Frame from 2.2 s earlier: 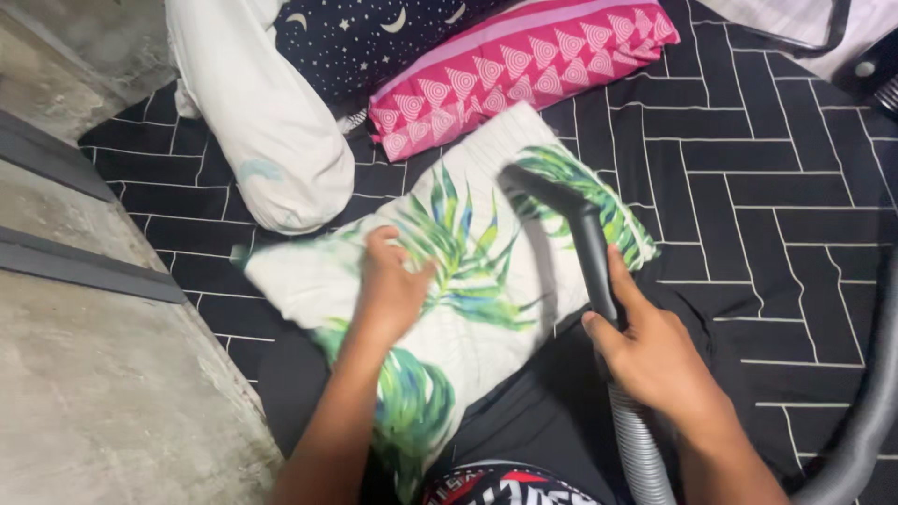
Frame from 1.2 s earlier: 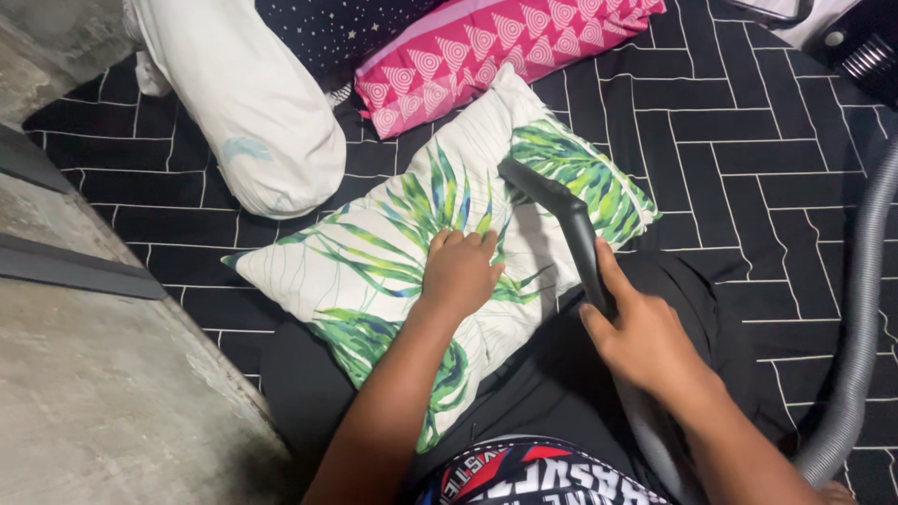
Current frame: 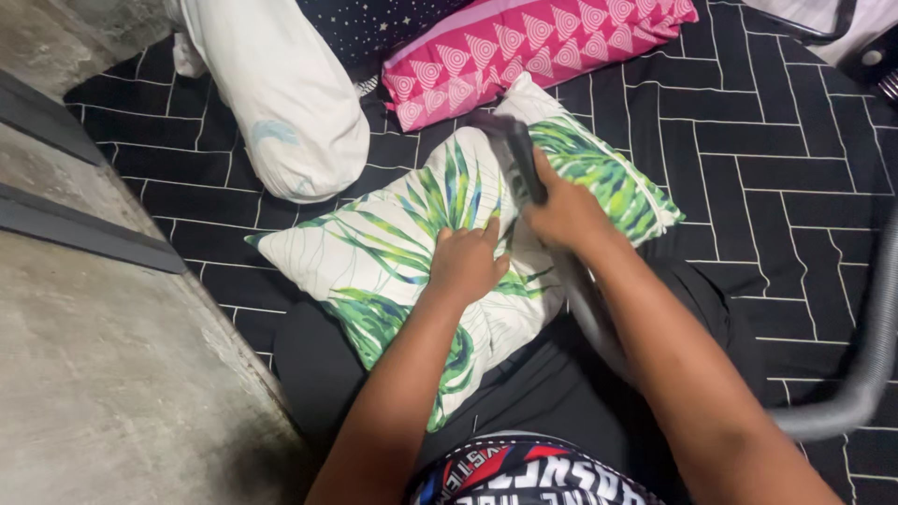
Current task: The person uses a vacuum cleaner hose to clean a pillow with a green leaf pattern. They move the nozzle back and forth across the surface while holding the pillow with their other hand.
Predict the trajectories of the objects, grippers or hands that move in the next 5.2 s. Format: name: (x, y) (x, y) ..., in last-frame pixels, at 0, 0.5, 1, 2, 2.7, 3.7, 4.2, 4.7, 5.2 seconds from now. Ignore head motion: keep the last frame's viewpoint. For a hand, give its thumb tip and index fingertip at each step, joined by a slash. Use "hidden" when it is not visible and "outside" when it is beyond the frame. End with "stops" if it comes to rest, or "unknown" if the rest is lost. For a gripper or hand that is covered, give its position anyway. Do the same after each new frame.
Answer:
gray vacuum hose with black nozzle: (550, 224) (592, 249) (565, 275) (612, 240) (566, 240) (570, 217) (587, 232) (540, 257) (562, 239)
right hand: (531, 209)/(540, 140) (574, 259)/(585, 181) (565, 291)/(560, 213) (586, 239)/(600, 160) (559, 249)/(549, 172) (556, 219)/(557, 146) (563, 243)/(568, 164) (532, 266)/(521, 186) (545, 250)/(542, 171)

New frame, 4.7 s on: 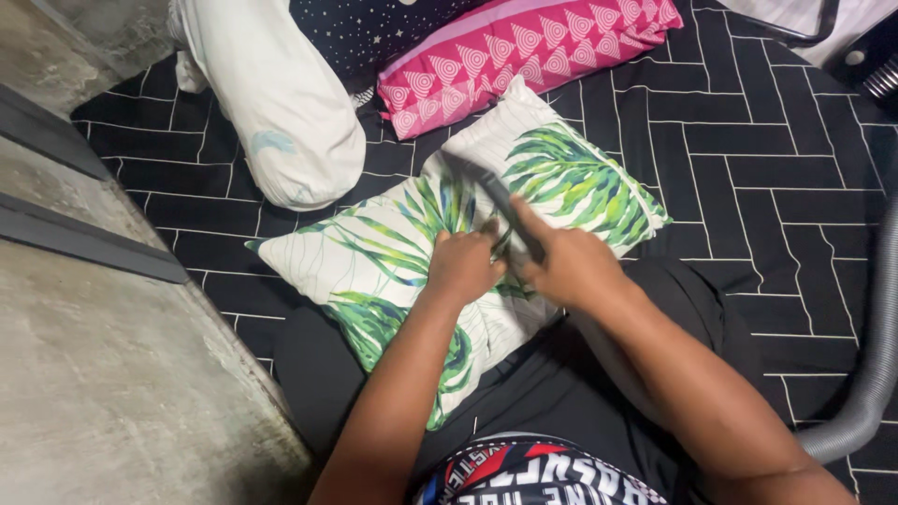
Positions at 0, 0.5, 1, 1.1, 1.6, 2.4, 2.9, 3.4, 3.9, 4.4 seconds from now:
gray vacuum hose with black nozzle: (543, 260) (565, 241) (620, 254) (593, 276) (593, 309) (627, 313) (579, 229) (642, 326) (629, 274) (620, 237)
left hand: (503, 264)/(493, 229) (505, 262)/(493, 237) (503, 260)/(508, 232) (500, 257)/(506, 243) (496, 258)/(504, 256) (513, 253)/(516, 247) (532, 262)/(531, 243) (540, 265)/(558, 233) stops
right hand: (536, 268)/(524, 190) (548, 252)/(545, 175) (597, 266)/(610, 191) (581, 294)/(582, 219) (593, 333)/(592, 253) (618, 331)/(625, 250) (566, 225)/(574, 156) (633, 347)/(652, 271) (617, 277)/(631, 204) (606, 232)/(626, 163)

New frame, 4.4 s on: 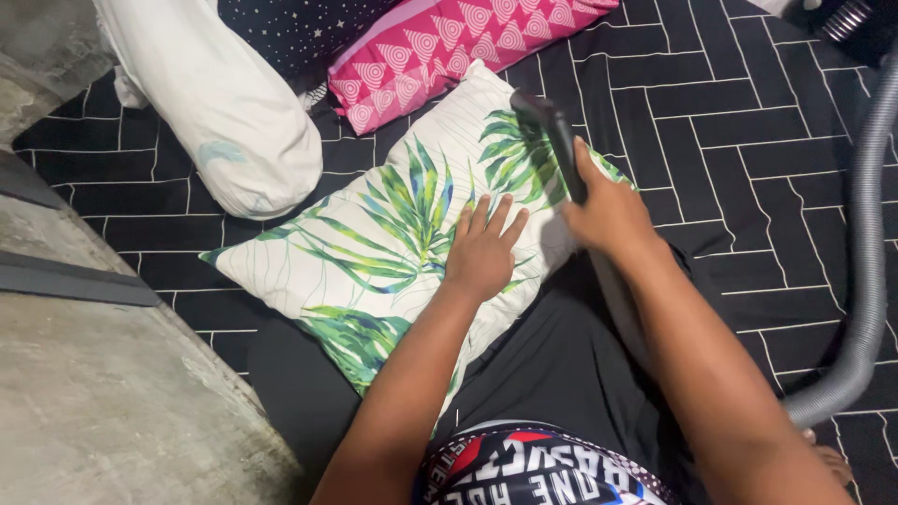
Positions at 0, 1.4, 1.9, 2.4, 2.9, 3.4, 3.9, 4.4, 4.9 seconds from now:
gray vacuum hose with black nozzle: (584, 210) (558, 262) (570, 282) (492, 211) (549, 265) (560, 272) (488, 222) (552, 275) (532, 284)
left hand: (507, 252)/(525, 210) (448, 238)/(452, 225) (454, 233)/(452, 207) (446, 235)/(443, 214) (450, 234)/(448, 225) (444, 234)/(445, 218) (445, 235)/(443, 219) (410, 244)/(396, 241) (415, 245)/(402, 239)
right hand: (569, 207)/(582, 134) (542, 269)/(536, 191) (561, 304)/(558, 220) (481, 218)/(459, 142) (541, 278)/(521, 192) (546, 289)/(532, 200) (478, 234)/(462, 158) (544, 296)/(526, 213) (521, 302)/(501, 219)

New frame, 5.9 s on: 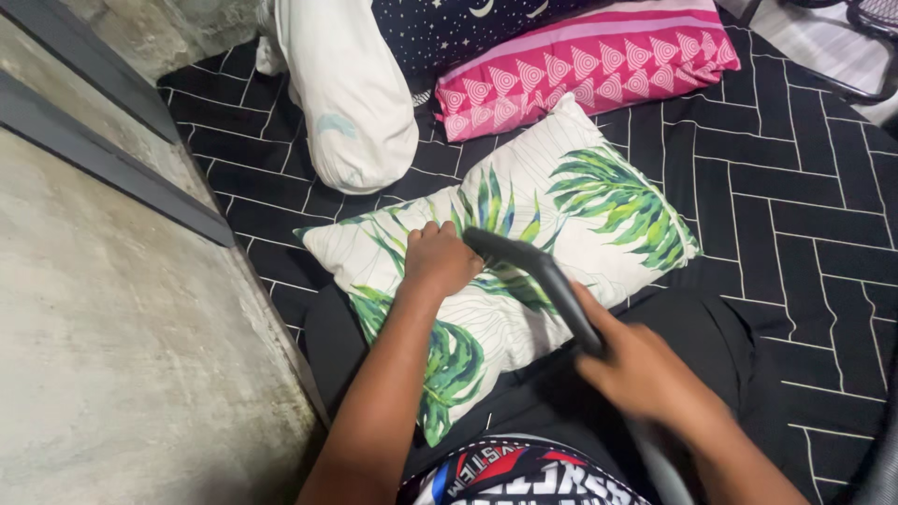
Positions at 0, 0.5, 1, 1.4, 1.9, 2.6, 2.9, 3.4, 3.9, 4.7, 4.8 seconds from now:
gray vacuum hose with black nozzle: (592, 344) (606, 330) (527, 284) (641, 352) (572, 324) (664, 296) (648, 281) (670, 290) (665, 309) (675, 329) (676, 330)
left hand: (476, 263)/(463, 261) (478, 262)/(464, 253) (476, 268)/(451, 238) (475, 275)/(448, 219) (479, 274)/(453, 214) (480, 253)/(480, 250) (514, 252)/(483, 236) (507, 241)/(495, 239) stops
right hand: (586, 365)/(576, 274) (593, 343)/(585, 264) (522, 295)/(511, 222) (625, 378)/(609, 285) (565, 334)/(563, 256) (647, 306)/(674, 235) (603, 232)/(635, 187) (645, 232)/(671, 207) (641, 262)/(661, 234) (632, 288)/(650, 254) (642, 289)/(663, 255)

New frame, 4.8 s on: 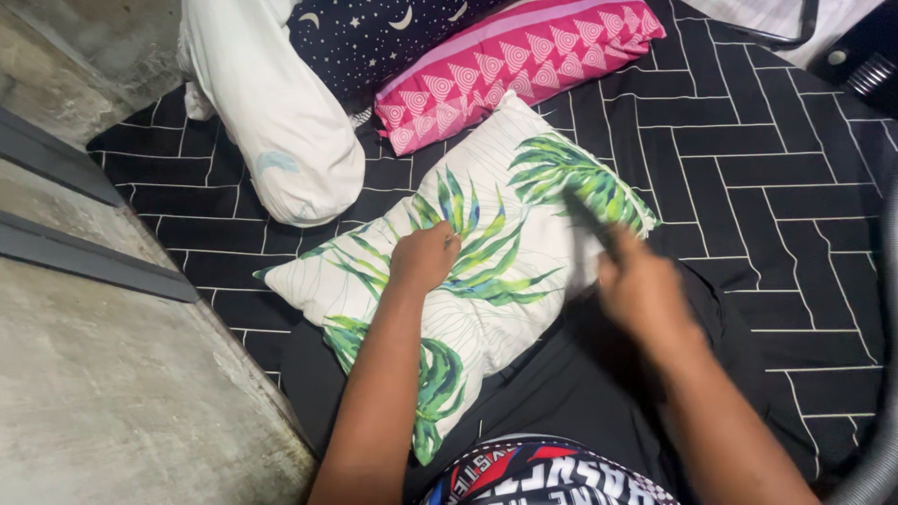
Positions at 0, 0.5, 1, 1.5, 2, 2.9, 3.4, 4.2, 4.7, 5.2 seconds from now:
white pillow with green leaf pattern: (457, 264) (456, 262) (455, 263) (453, 264) (451, 266) (455, 265) (456, 267) (457, 263) (433, 211) (436, 219)
gray vacuum hose with black nozzle: (636, 295) (612, 309) (604, 317) (609, 277) (634, 254) (626, 309) (649, 309) (626, 304) (609, 260) (593, 296)
left hand: (458, 239)/(448, 241) (457, 240)/(448, 242) (457, 241)/(448, 243) (458, 242)/(447, 245) (457, 245)/(447, 247) (455, 244)/(446, 247) (464, 261)/(447, 216) (455, 227)/(419, 201) (429, 196)/(376, 163) (447, 259)/(438, 220)
right hand: (597, 261)/(611, 224) (578, 282)/(586, 242) (567, 296)/(570, 256) (569, 250)/(577, 211) (589, 202)/(601, 171) (590, 285)/(600, 247) (606, 277)/(621, 236) (585, 284)/(593, 249) (567, 227)/(579, 193) (556, 266)/(570, 237)

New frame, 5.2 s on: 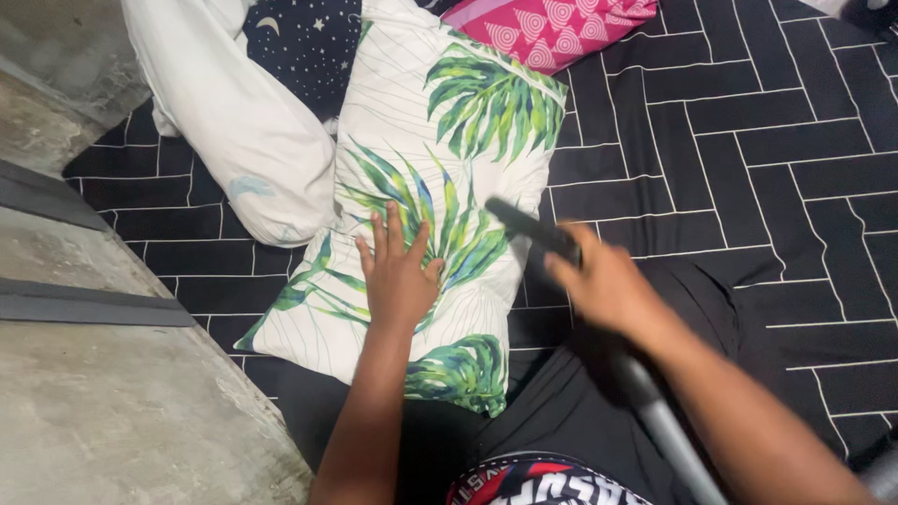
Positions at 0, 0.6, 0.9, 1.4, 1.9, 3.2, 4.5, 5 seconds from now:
white pillow with green leaf pattern: (421, 224) (402, 224) (414, 217) (412, 207) (415, 203) (423, 208) stops
gray vacuum hose with black nozzle: (596, 295) (497, 249) (458, 286) (492, 228) (465, 281) (469, 319) (457, 299) (446, 328)
left hand: (439, 264)/(424, 223) (523, 275)/(472, 210) (479, 313)/(460, 219) (512, 232)/(501, 162) (480, 298)/(480, 216) (477, 328)/(484, 246) (469, 309)/(458, 235) (458, 336)/(453, 251)
right hand: (554, 266)/(568, 230) (500, 121)/(508, 112) (511, 178)/(521, 148) (498, 227)/(525, 178) (495, 220)/(527, 180) (500, 216)/(498, 215) (500, 215)/(531, 184) (502, 215)/(532, 184)

